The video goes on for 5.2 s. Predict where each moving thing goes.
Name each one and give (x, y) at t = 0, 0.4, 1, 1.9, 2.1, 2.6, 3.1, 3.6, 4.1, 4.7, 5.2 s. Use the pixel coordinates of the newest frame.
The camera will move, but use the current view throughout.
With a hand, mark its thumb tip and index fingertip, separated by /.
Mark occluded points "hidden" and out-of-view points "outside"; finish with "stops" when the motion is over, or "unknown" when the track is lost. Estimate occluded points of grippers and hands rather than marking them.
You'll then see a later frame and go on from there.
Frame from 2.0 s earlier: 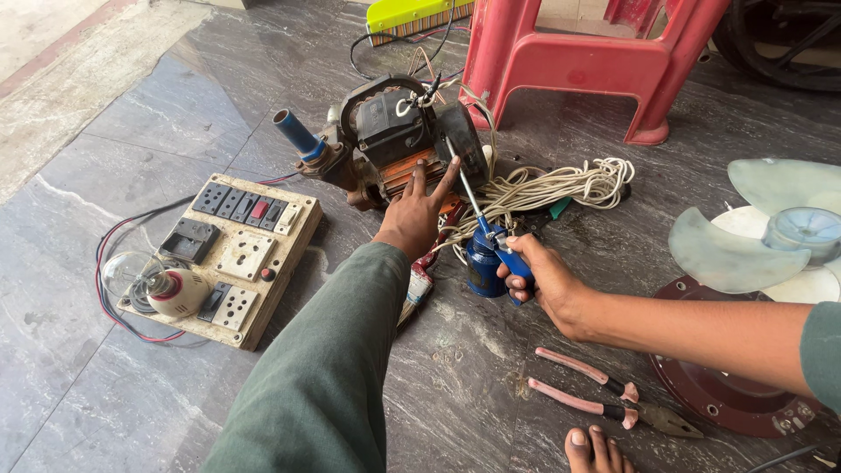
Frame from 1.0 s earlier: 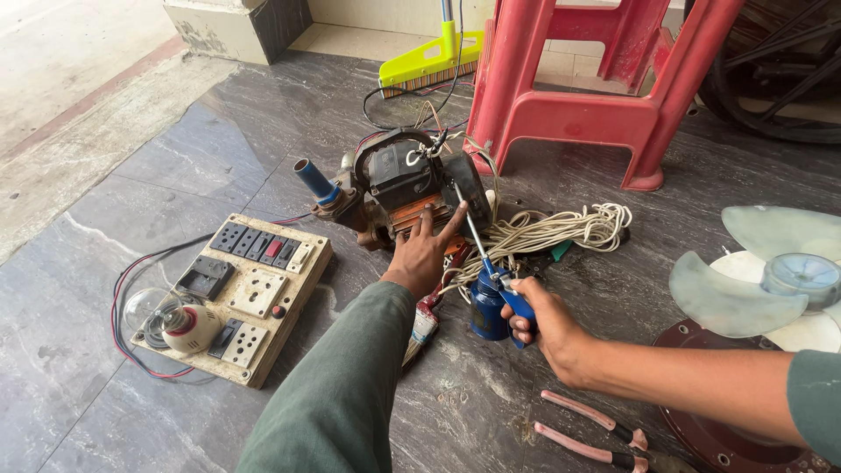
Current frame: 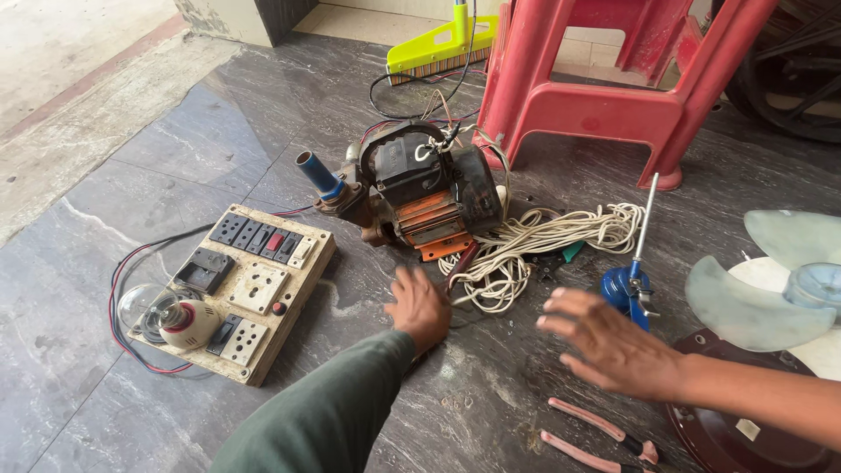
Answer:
paintbrush with red handle: (451, 279) (437, 315) (444, 309) (503, 252) (504, 211) (514, 220) (508, 191) (509, 197) (523, 179) (515, 182) (494, 177)
left hand: (442, 303)/(417, 278) (438, 350)/(425, 322) (449, 310)/(440, 257) (491, 277)/(498, 219) (438, 282)/(475, 252) (437, 216)/(425, 165) (432, 206)/(430, 158) (427, 226)/(427, 175) (427, 227)/(423, 179) (435, 221)/(420, 174) (429, 205)/(421, 151)
right hand: (561, 364)/(545, 322) (470, 350)/(441, 311) (461, 309)/(437, 281) (489, 252)/(482, 237) (503, 209)/(493, 194) (512, 210)/(509, 222) (498, 193)/(496, 205) (499, 198)/(498, 207) (504, 185)/(509, 196) (493, 190)/(500, 193) (477, 202)/(477, 188)

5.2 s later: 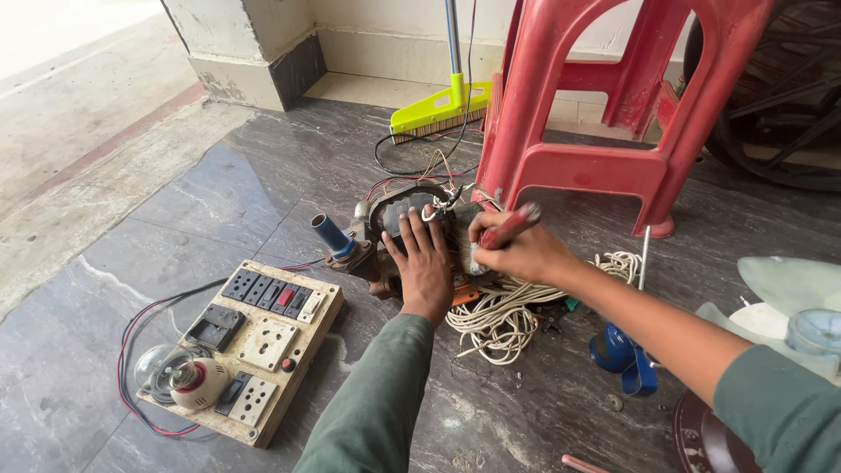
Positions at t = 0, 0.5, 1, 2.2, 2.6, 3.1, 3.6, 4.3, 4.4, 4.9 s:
paintbrush with red handle: (495, 236) (524, 216) (534, 202) (520, 328) (507, 359) (504, 359) (565, 297) (540, 313) (539, 314) (521, 311)
left hand: (433, 257)/(425, 207) (439, 259)/(431, 212) (438, 261)/(428, 213) (437, 260)/(424, 217) (435, 274)/(429, 227) (429, 275)/(430, 227) (424, 273)/(429, 227) (419, 278)/(430, 227) (419, 281)/(431, 226) (421, 274)/(432, 225)
right hand: (480, 255)/(479, 242) (505, 228)/(496, 196) (510, 212)/(503, 190) (498, 329)/(512, 320) (496, 347)/(501, 347) (506, 367)/(490, 356) (548, 281)/(540, 268) (521, 317)/(513, 300) (523, 314)/(519, 300) (494, 307)/(498, 284)

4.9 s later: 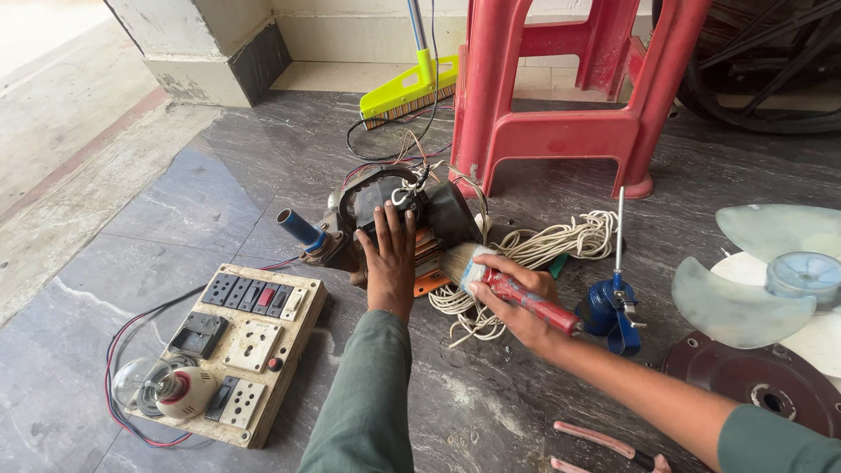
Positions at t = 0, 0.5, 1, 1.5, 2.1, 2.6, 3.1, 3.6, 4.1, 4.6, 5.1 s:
paintbrush with red handle: (503, 285) (528, 268) (517, 241) (479, 188) (471, 190) (487, 201) (473, 204) (454, 221) (485, 224) (465, 191) (458, 185)
black and orange water pump motor: (397, 233) (396, 229) (399, 228) (394, 246) (395, 246) (394, 249) (393, 252) (395, 249) stops
left hand: (404, 259)/(409, 209) (433, 224)/(391, 202) (429, 211)/(354, 198) (385, 245)/(381, 190) (396, 220)/(368, 182) (409, 219)/(372, 193) (401, 223)/(370, 195) (401, 219)/(370, 193) (404, 217)/(370, 193) (404, 218)/(361, 187) (408, 205)/(342, 196)
right hand: (476, 284)/(479, 260) (503, 274)/(505, 269) (500, 264)/(490, 246) (461, 197)/(462, 188) (439, 193)/(455, 200) (463, 199)/(464, 203) (442, 207)/(444, 212) (423, 231)/(429, 232) (462, 228)/(472, 237) (446, 193)/(451, 198) (440, 195)/(438, 194)

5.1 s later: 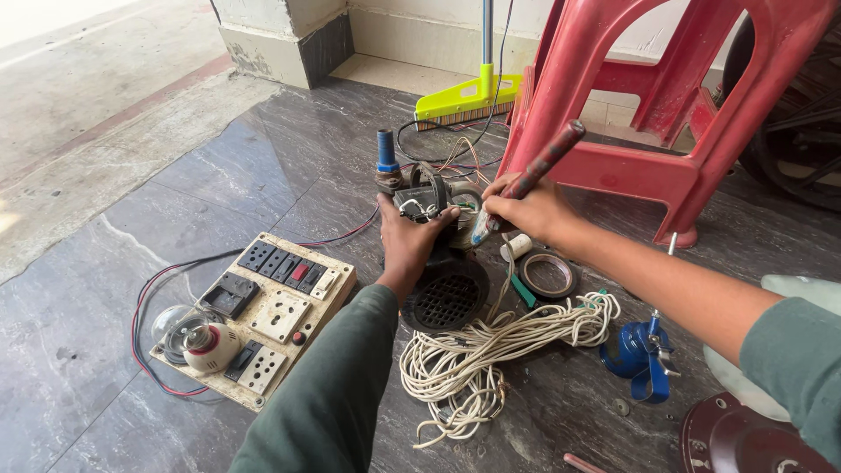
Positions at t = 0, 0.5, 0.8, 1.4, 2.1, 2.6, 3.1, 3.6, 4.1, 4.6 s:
paintbrush with red handle: (507, 200) (518, 225) (506, 247) (492, 202) (457, 263) (452, 237) (442, 258) (455, 301) (466, 258) (436, 274)
black and orange water pump motor: (434, 246) (417, 241) (412, 237) (420, 220) stops
left hand: (454, 210)/(389, 189) (396, 194)/(396, 198) (396, 181)/(354, 190) (436, 283)/(366, 214) (406, 293)/(362, 209) (391, 288)/(362, 206) (373, 263)/(358, 207) (354, 253)/(364, 204) (359, 258)/(364, 206) (361, 252)/(364, 203)
right hand: (489, 206)/(486, 205) (491, 241)/(479, 233) (495, 263)/(482, 252) (474, 217)/(466, 196) (439, 267)/(433, 233) (452, 254)/(427, 233) (431, 254)/(413, 237) (460, 323)/(433, 305) (463, 277)/(441, 249) (433, 294)/(413, 274)

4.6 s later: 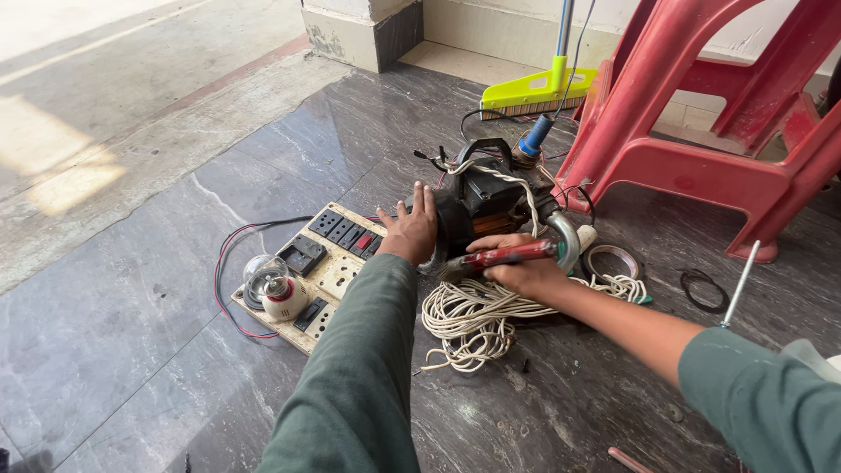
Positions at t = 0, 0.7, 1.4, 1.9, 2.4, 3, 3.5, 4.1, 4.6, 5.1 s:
paintbrush with red handle: (493, 259) (497, 241) (519, 229) (515, 210) (546, 235) (500, 221) (530, 185) (531, 185) (518, 174) (521, 234)
left hand: (418, 231)/(426, 184) (426, 238)/(426, 190) (424, 233)/(427, 195) (423, 242)/(425, 202) (434, 273)/(431, 201) (439, 264)/(435, 200) (432, 260)/(435, 201) stops
right hand: (488, 278)/(470, 256) (500, 255)/(485, 245) (498, 227)/(498, 219) (498, 196)/(506, 217) (526, 237)/(539, 254) (483, 221)/(480, 195) (508, 187)/(505, 171) (510, 186)/(507, 168) (496, 176)/(493, 162) (502, 239)/(495, 224)

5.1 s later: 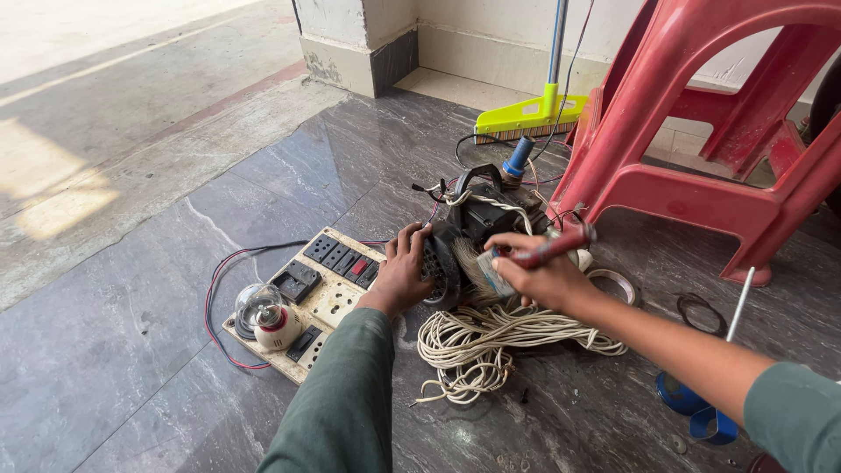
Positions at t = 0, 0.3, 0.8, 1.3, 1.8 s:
paintbrush with red handle: (518, 260) (516, 378) (490, 267) (514, 283) (570, 299)
left hand: (426, 284)/(430, 227) (429, 283)/(430, 226) (425, 270)/(423, 230) (433, 270)/(405, 234) (467, 307)/(421, 265)
right hand: (499, 265)/(491, 250) (515, 392)/(506, 382) (468, 265)/(469, 241) (491, 286)/(487, 254) (550, 305)/(547, 287)

